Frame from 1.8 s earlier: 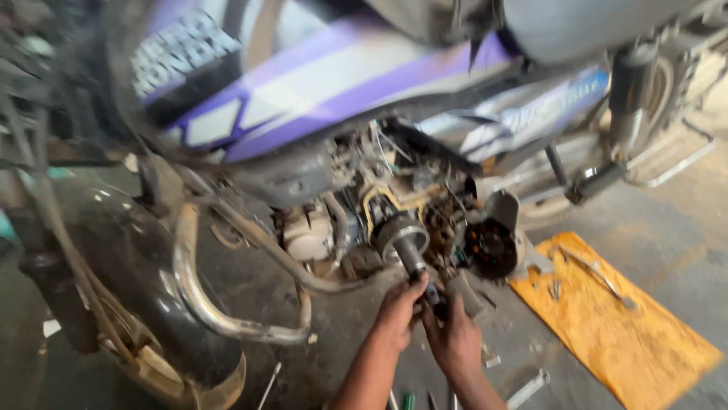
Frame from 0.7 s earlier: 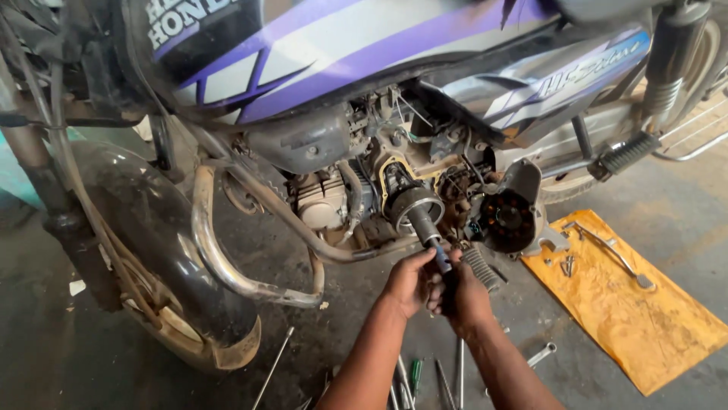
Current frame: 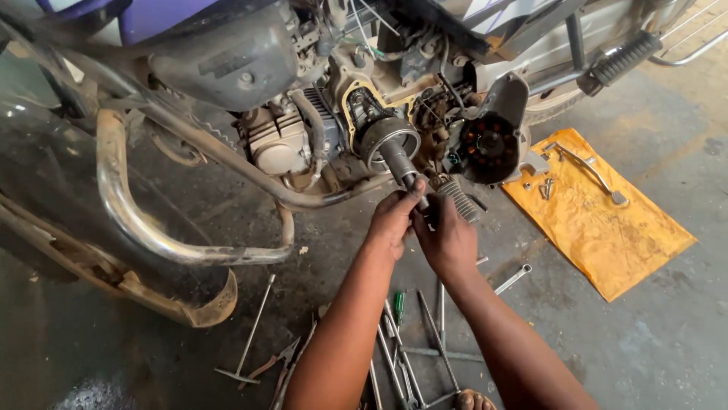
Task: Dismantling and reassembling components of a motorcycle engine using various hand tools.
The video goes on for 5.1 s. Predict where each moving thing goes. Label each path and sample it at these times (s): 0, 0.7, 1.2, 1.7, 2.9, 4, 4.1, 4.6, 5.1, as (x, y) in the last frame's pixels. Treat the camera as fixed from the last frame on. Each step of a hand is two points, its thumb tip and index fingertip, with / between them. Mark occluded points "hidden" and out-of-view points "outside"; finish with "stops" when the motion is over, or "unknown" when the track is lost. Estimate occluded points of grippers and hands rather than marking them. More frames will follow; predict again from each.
left hand: (419, 186)/(422, 199) (410, 187)/(432, 196) (408, 187)/(423, 201) (411, 185)/(424, 196) (400, 174)/(427, 192) (410, 183)/(439, 194) (416, 186)/(430, 197) (416, 184)/(430, 197) (416, 183)/(426, 192)
right hand: (414, 213)/(433, 200) (436, 198)/(418, 216) (434, 198)/(420, 223) (430, 199)/(417, 230) (423, 196)/(420, 201) (431, 198)/(416, 220) (421, 208)/(425, 210) (422, 204)/(427, 214) (423, 197)/(424, 204)

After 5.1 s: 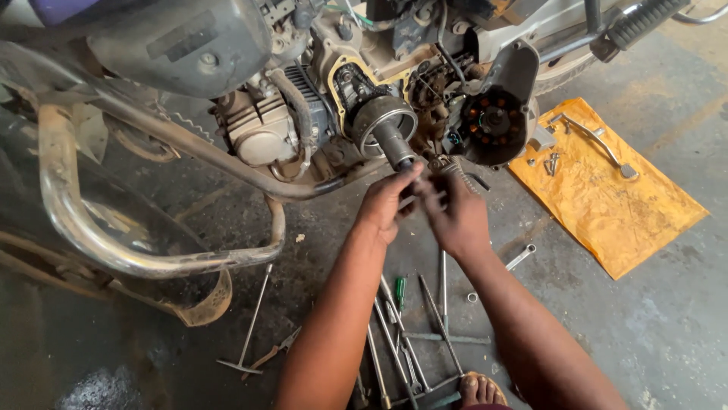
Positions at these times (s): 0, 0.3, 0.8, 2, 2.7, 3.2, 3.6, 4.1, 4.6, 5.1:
thin ribbed steel rod: (441, 325) (441, 325) (441, 325) (441, 325) (438, 317) (433, 215) (433, 197) (435, 192) (437, 186) (421, 172)
left hand: (415, 166)/(426, 175) (399, 161)/(431, 175) (401, 168)/(412, 190) (400, 169)/(428, 172) (387, 194)/(398, 209) (425, 197)/(427, 185) (430, 190)/(431, 183) (430, 186)/(430, 178) (417, 183)/(416, 175) (410, 193)/(391, 174)
right hand: (423, 182)/(424, 189) (425, 178)/(417, 188) (422, 177)/(424, 189) (410, 198)/(421, 179) (429, 315)/(438, 306) (435, 217)/(436, 201) (446, 203)/(442, 184) (443, 202)/(448, 191) (463, 210)/(474, 200) (386, 247)/(396, 225)

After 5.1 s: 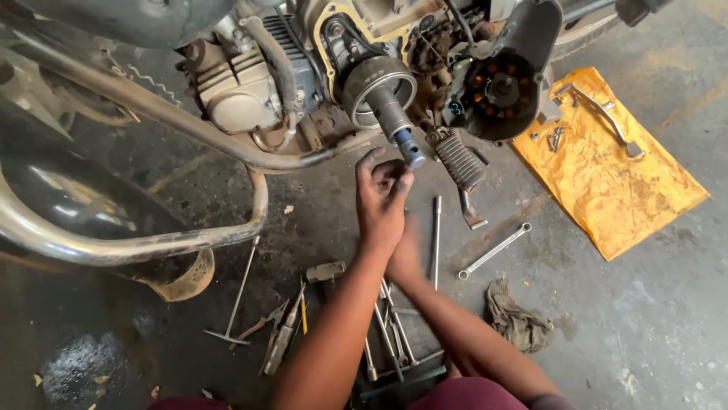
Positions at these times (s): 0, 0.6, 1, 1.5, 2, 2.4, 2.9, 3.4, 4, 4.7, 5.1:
flywheel puller with blue bolt: (396, 125) (396, 125) (391, 135) (405, 162) (408, 146) (400, 125) (386, 114) (395, 128) (384, 121) (376, 125) (373, 139)
thin ribbed steel rod: (423, 153) (400, 130) (377, 126) (390, 129) (404, 132) (396, 106) (414, 93) (441, 120) (425, 126) (416, 137) (397, 164)
thick steel socket extension bar: (369, 355) (369, 355) (369, 355) (369, 355) (356, 355) (445, 275) (347, 343) (445, 136) hidden hidden (455, 180)
left hand: (409, 177)/(388, 154) (379, 178)/(391, 164) (381, 146)/(423, 140) (389, 154)/(425, 170) (395, 147)/(434, 153) (406, 136)/(432, 149) (402, 146)/(416, 160) (403, 160)/(410, 176) (366, 128)/(407, 169) (363, 120)/(391, 171) (369, 125)/(389, 176)
right hand: (380, 233)/(391, 209) (406, 169)/(415, 162) (416, 186)/(425, 173) (423, 301)/(426, 291) (352, 349)/(366, 345) (505, 300)/(517, 287) (477, 241)/(489, 226) (514, 185)/(540, 186) (535, 215)/(532, 206) (594, 230)/(587, 234) (544, 244)/(539, 245)

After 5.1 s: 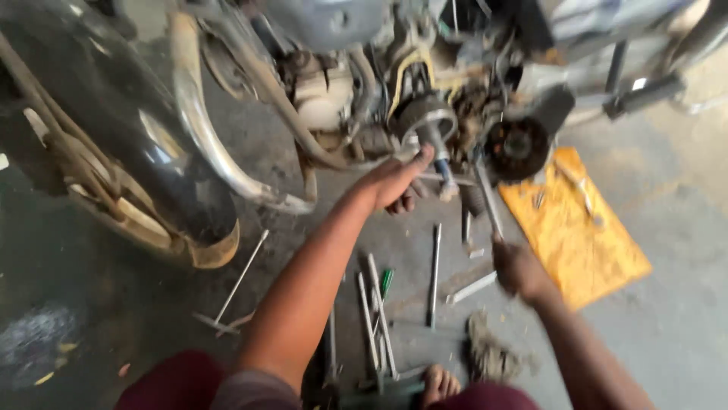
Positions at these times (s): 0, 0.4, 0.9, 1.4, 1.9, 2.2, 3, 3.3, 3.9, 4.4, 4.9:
flywheel puller with blue bolt: (438, 156) (439, 150) (477, 161) (477, 161) (457, 139) (457, 137) (448, 132) stops
round metal flywheel rotor: (427, 120) (427, 120) (427, 120) (427, 120) (423, 115) (427, 114) (431, 104) (438, 101) stops
thin ribbed steel rod: (455, 180) (474, 178) (422, 180) (441, 171) (458, 164) (465, 162) (463, 165) (444, 170) (423, 157) (462, 145) (428, 155)
thick steel socket extension bar: (489, 203) (532, 191) (507, 267) (439, 309) stops
left hand: (427, 145)/(424, 192) (435, 166)/(426, 173) (386, 160)/(384, 173) (502, 105)/(497, 80) (403, 108)/(417, 128) (412, 102)/(429, 131) (402, 117)/(416, 142) (411, 169)/(399, 175) (407, 138)/(392, 137) (429, 166)/(412, 153) (430, 149)/(411, 137)
right hand: (551, 267)/(544, 269) (540, 245)/(535, 272) (514, 304)/(511, 322) (458, 220)/(490, 193) (437, 147)/(430, 129) (444, 146)/(430, 131) (445, 145)/(427, 135) (496, 163)/(507, 158) (454, 179)/(461, 152) (487, 132)/(543, 94) (462, 169)/(464, 142)

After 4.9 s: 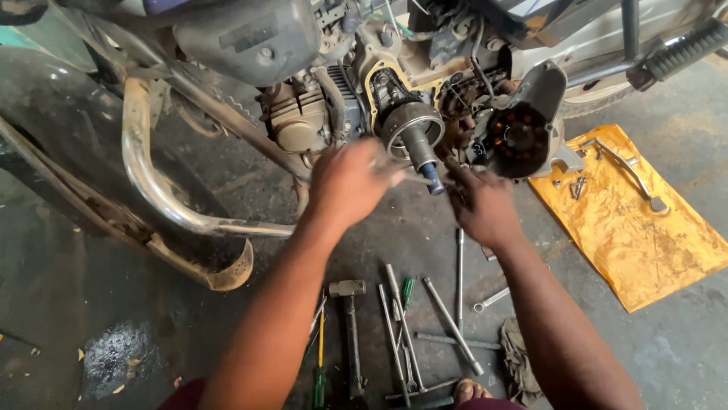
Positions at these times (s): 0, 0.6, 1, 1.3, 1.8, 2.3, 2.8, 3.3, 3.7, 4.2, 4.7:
flywheel puller with blue bolt: (423, 159) (423, 159) (423, 159) (423, 156) (422, 166) (423, 156) (426, 167) (426, 168) (424, 165) (431, 226) hidden
round metal flywheel rotor: (412, 128) (412, 128) (412, 128) (412, 128) (412, 128) (413, 130) (409, 132) (412, 131) (411, 130) (416, 182) (471, 275)
thin ribbed steel rod: (416, 178) (428, 188) (460, 157) (486, 131) (485, 163) (387, 196) (412, 190) (421, 180) (424, 185) hidden hidden
left hand: (407, 176)/(390, 165) (385, 222)/(383, 208) (395, 160)/(379, 149) (408, 146)/(396, 136) (421, 202)/(418, 200) (366, 197)/(360, 189) (380, 160)/(395, 164) (403, 120)/(411, 137) (396, 122)/(408, 136) (405, 181)/(415, 186) (458, 305)/(449, 240)
right hand: (452, 188)/(452, 160) (469, 166)/(482, 148) (417, 197)/(437, 154) (444, 155)/(434, 146) (444, 163)/(452, 144) (435, 155)/(450, 132) (435, 140)/(451, 129) (435, 144)/(445, 138) (432, 142)/(442, 126) (441, 198)/(448, 169) (461, 320)/(460, 287)

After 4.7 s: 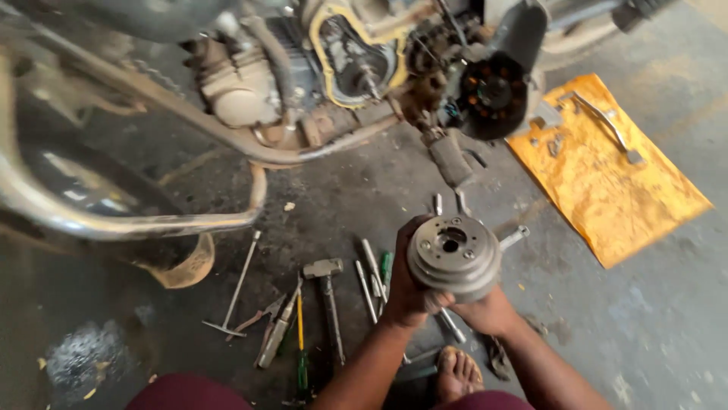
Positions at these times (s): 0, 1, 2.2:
round metal flywheel rotor: (454, 256) (617, 246) (604, 230)
thin ribbed steel rod: hidden (647, 166) (602, 255)
left hand: (439, 299)/(429, 218) (508, 158)/(560, 172) (562, 205)/(573, 183)
right hand: (445, 300)/(443, 264) (565, 256)/(597, 222) (546, 299)/(558, 279)

